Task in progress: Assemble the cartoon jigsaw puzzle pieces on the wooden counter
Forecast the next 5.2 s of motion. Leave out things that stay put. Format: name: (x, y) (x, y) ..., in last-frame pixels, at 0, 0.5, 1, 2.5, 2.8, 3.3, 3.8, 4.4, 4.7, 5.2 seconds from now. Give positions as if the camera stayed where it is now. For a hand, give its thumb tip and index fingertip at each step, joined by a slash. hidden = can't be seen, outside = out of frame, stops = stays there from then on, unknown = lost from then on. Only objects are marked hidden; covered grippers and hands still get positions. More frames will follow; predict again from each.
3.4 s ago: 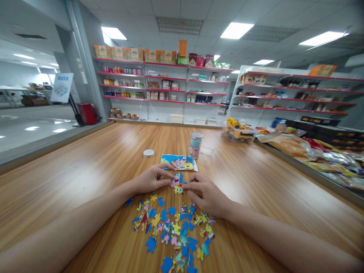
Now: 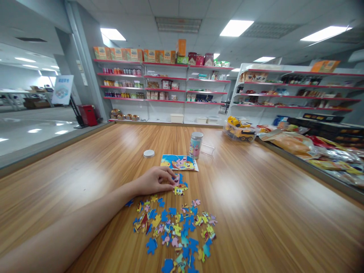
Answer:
left hand: (174, 189)/(176, 187) (175, 189)/(176, 187) (175, 189)/(176, 187) (175, 190)/(177, 188) (175, 190)/(177, 187) (174, 190)/(177, 188) (174, 190)/(176, 187) (173, 190)/(175, 188) (172, 186)/(172, 185) (171, 180)/(165, 187)

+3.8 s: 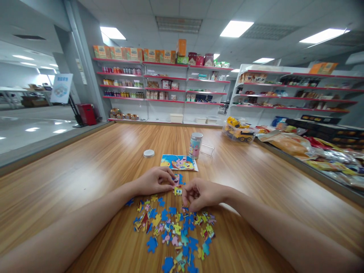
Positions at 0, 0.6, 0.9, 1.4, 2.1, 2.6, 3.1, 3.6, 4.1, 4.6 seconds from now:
left hand: (174, 189)/(176, 187) (173, 189)/(175, 187) (172, 186)/(172, 184) (171, 179)/(165, 186) (174, 194)/(171, 203) (175, 196)/(172, 206) (174, 195)/(174, 202) (175, 195)/(175, 201) stops
right hand: (191, 213)/(187, 209) (181, 217)/(179, 211) (183, 212)/(177, 212) (180, 218)/(170, 219) (183, 215)/(171, 220) (190, 212)/(177, 218) (192, 216)/(175, 219) (191, 211)/(178, 217) (194, 218)/(177, 222) (196, 222)/(181, 227)

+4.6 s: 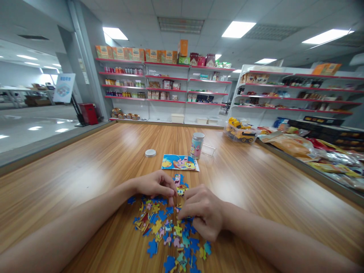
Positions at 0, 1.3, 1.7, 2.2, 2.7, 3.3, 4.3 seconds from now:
left hand: (176, 195)/(177, 199) (175, 195)/(178, 198) (176, 196)/(179, 199) (177, 190)/(180, 193) (177, 188)/(178, 193) (178, 190)/(177, 195) (176, 176)/(174, 185)
right hand: (197, 222)/(182, 226) (192, 211)/(177, 215) (194, 197)/(189, 205) (194, 206)/(188, 215) (196, 237)/(184, 243) (197, 211)/(188, 218) (191, 182)/(187, 184)

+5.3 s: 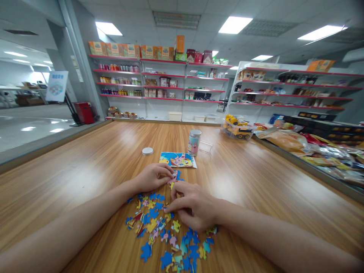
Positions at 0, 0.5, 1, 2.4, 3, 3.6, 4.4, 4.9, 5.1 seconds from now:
yellow puzzle section with cartoon eyes: (177, 188) (177, 188) (177, 188) (174, 185) (174, 180) stops
yellow puzzle piece: (176, 226) (176, 226) (176, 226) (177, 206) (177, 196) (183, 181) stops
right hand: (181, 211)/(167, 214) (181, 213)/(163, 217) (190, 219)/(180, 225) (183, 202)/(179, 203) (180, 195)/(180, 193) (189, 182)/(187, 179) (185, 182)/(183, 180) stops

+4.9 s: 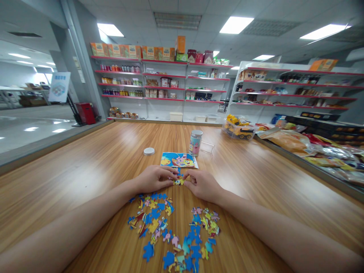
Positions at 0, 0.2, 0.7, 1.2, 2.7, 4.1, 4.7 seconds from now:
yellow puzzle section with cartoon eyes: (177, 182) (178, 182) (177, 183) (178, 183) (179, 189) stops
yellow puzzle piece: (183, 181) (183, 181) (184, 183) (183, 184) (185, 190) stops
left hand: (174, 183)/(179, 181) (174, 184)/(179, 181) (170, 177)/(178, 180) (169, 177)/(178, 180) (174, 186)/(173, 186) (169, 165)/(165, 176) (172, 176)/(168, 184)
right hand: (186, 182)/(185, 181) (186, 182)/(184, 180) (193, 178)/(187, 178) (191, 184)/(185, 186) (185, 182)/(177, 179) (189, 181)/(183, 181) (183, 182)/(183, 182)

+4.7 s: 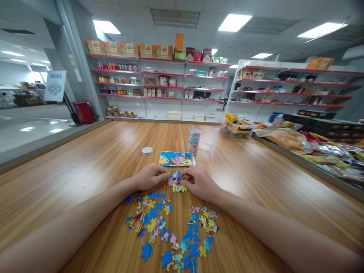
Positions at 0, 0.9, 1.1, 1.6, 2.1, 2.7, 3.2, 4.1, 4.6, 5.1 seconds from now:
yellow and blue puzzle piece: (167, 209) (167, 209) (167, 209) (167, 209) (167, 209) (167, 209) (167, 209) (167, 209) (167, 209) (175, 209)
left hand: (171, 175)/(167, 183) (169, 179)/(155, 183) (168, 184)/(166, 185) (168, 186)/(169, 186) (170, 185)/(173, 186) (170, 185)/(172, 186) (170, 185)/(171, 186) (169, 185)/(169, 185) (166, 194)/(169, 193) (166, 198)/(170, 196)
right hand: (182, 181)/(181, 181) (182, 192)/(186, 193) (184, 196)/(177, 193) (182, 194)/(176, 192) (182, 191)/(177, 192) (184, 189)/(178, 189) (186, 184)/(182, 185) (185, 183)/(180, 184) (186, 206)/(172, 211) (188, 204)/(178, 210)

